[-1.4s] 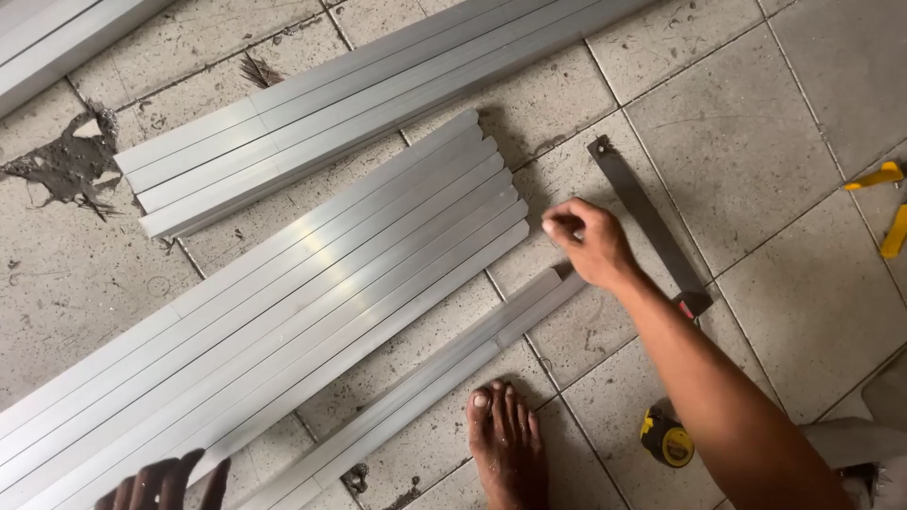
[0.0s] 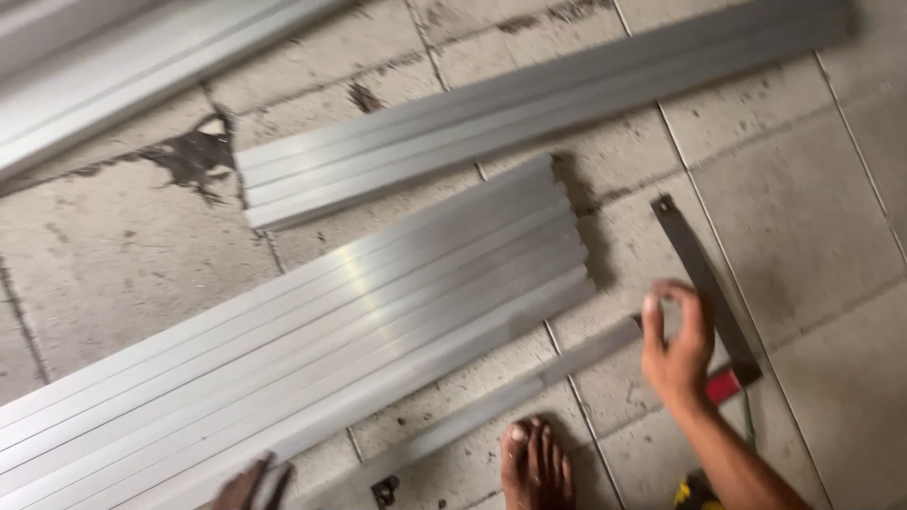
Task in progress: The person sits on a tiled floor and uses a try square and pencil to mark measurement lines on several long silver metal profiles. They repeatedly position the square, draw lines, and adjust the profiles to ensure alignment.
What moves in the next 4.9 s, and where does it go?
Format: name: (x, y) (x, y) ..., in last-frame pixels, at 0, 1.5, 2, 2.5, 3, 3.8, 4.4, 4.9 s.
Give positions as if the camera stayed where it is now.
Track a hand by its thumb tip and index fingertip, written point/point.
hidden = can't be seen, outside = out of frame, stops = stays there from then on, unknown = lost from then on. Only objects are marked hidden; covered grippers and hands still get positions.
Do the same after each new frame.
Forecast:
single silver metal profile: (390, 460) hidden (376, 486) stops
single silver metal profile: (142, 92) (142, 92) (142, 92) (142, 92) (142, 92) (142, 92) (142, 92) (89, 135)
right hand: (644, 302)/(652, 288) (491, 447)/(494, 444) (504, 487)/(490, 455) (579, 321)/(593, 289) (468, 265)/(472, 223) (421, 177)/(437, 132) outside (354, 25)/outside

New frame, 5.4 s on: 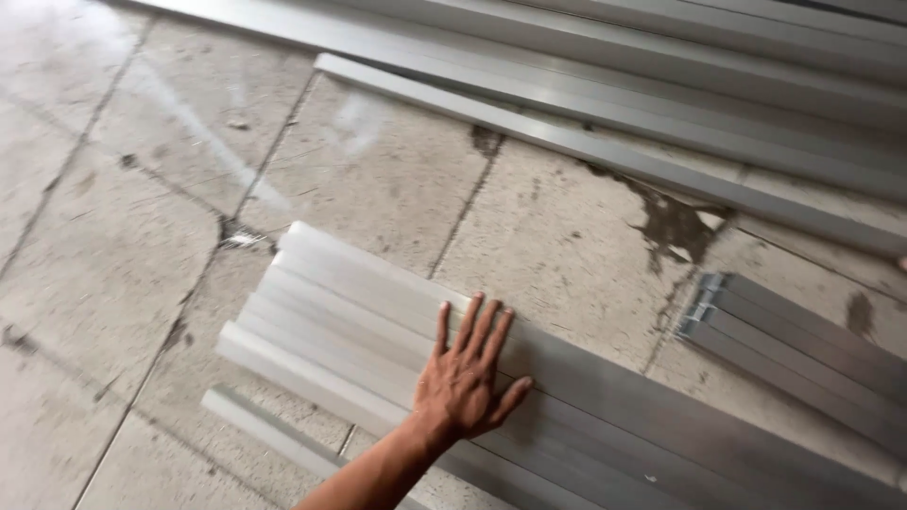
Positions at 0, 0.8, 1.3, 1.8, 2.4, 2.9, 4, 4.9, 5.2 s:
single silver metal profile: (624, 155) (697, 196) stops
left hand: (533, 382)/(513, 308) (548, 410)/(518, 330) (540, 425)/(516, 354) (542, 422)/(523, 350) (539, 421)/(518, 349) (540, 421)/(521, 351) (540, 424)/(518, 349) (516, 400)/(498, 332) (710, 470)/(697, 386)

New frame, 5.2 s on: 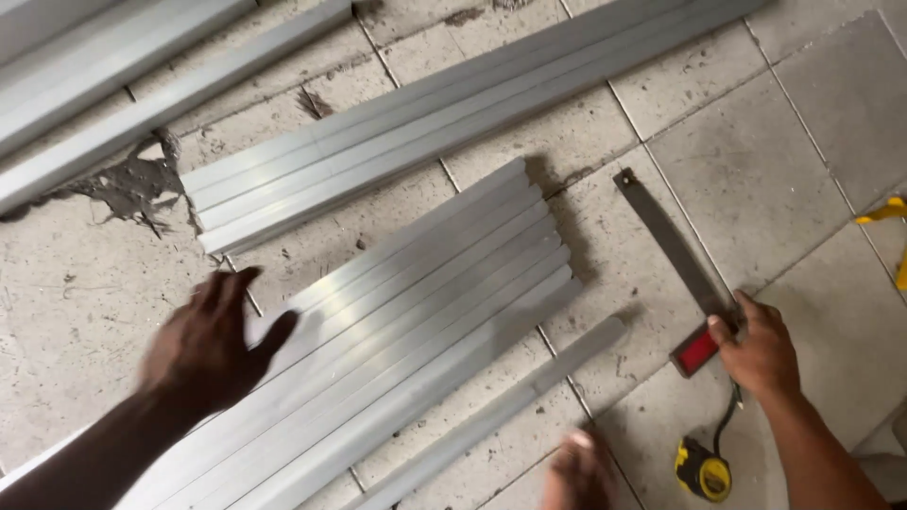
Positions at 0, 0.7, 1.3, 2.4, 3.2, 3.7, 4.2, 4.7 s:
try square with red handle: (680, 255) (680, 249) (631, 286) (645, 282) (599, 282) (576, 276) stops
wide bunch of silver metal profiles: (291, 382) (339, 402) (351, 396) (346, 406) (354, 398) (346, 399) (349, 386) (386, 370)
single silver metal profile: (394, 487) (394, 487) (401, 489) outside hidden hidden hidden hidden
left hand: (298, 311)/(259, 265) (414, 378)/(359, 312) (471, 474)/(439, 406) (464, 484)/(485, 459) (441, 440)/(402, 359) (491, 468)/(479, 397) (553, 433)/(557, 373) (486, 384)/(462, 317)
right hand: (714, 318)/(740, 292) (692, 311)/(706, 288) (669, 342)/(658, 334) (678, 339)/(670, 329) (632, 333)/(620, 320) (613, 332)/(600, 315) stops

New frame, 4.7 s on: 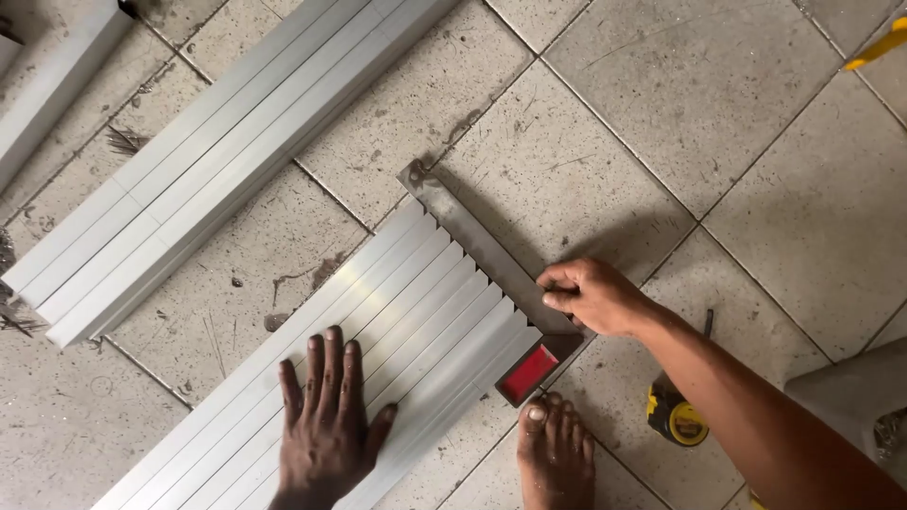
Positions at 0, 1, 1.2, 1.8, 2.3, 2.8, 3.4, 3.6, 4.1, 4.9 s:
wide bunch of silver metal profiles: (283, 422) (270, 437) (286, 428) (310, 415) (310, 417) (308, 416) (308, 417) (301, 424) (298, 430) (291, 429)
left hand: (394, 410)/(350, 345) (416, 375)/(325, 294) (422, 374)/(336, 290) (430, 368)/(352, 285) (431, 369)/(358, 284) (451, 417)/(446, 350) (416, 377)/(397, 314) (428, 392)/(411, 316) (463, 370)/(431, 302) (420, 487)/(378, 412)

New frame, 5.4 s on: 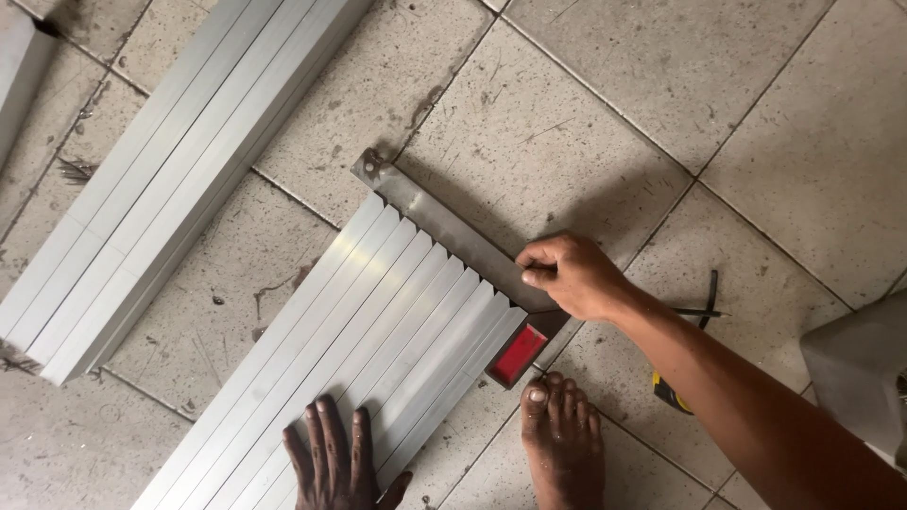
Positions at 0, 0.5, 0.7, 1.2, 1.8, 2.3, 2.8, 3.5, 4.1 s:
try square with red handle: (458, 237) (457, 234) (459, 237) (458, 237) (457, 238) (455, 238) (458, 238) (485, 242) (495, 227)
wide bunch of silver metal profiles: (295, 432) (294, 430) (298, 433) (300, 429) (299, 427) (296, 426) (296, 429) (232, 509) outside
left hand: (415, 474)/(358, 410) (333, 365)/(255, 327) (365, 370)/(260, 332) (374, 384)/(265, 333) (375, 387)/(277, 330) (373, 402)/(267, 330) (372, 399)/(270, 337) (430, 465)/(324, 356) (378, 424)/(246, 357)
right hand: (522, 277)/(517, 269) (523, 275)/(517, 269) (524, 276)/(519, 266) (528, 276)/(518, 268) (524, 278)/(516, 269) (523, 278)/(515, 267) (526, 278)/(518, 270) (539, 276)/(534, 263) (539, 268)/(544, 252)

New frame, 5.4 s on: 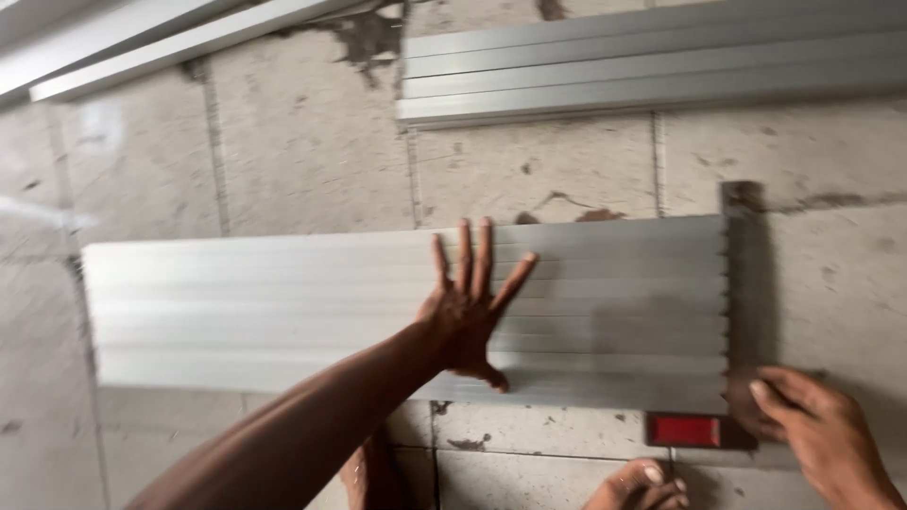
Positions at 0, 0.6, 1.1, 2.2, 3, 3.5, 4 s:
try square with red handle: (745, 315) (746, 314) (748, 326) (605, 314) stops
left hand: (504, 393)/(534, 255) (502, 394)/(534, 256) (505, 390)/(532, 253) (613, 239)/(579, 209) (628, 301)/(611, 223) (626, 300)/(609, 219) (618, 300)/(607, 221)
right hand: (754, 384)/(757, 378) (753, 384)/(754, 376) (756, 388)/(775, 380) (636, 422)/(628, 411) (621, 423)/(614, 411) stops

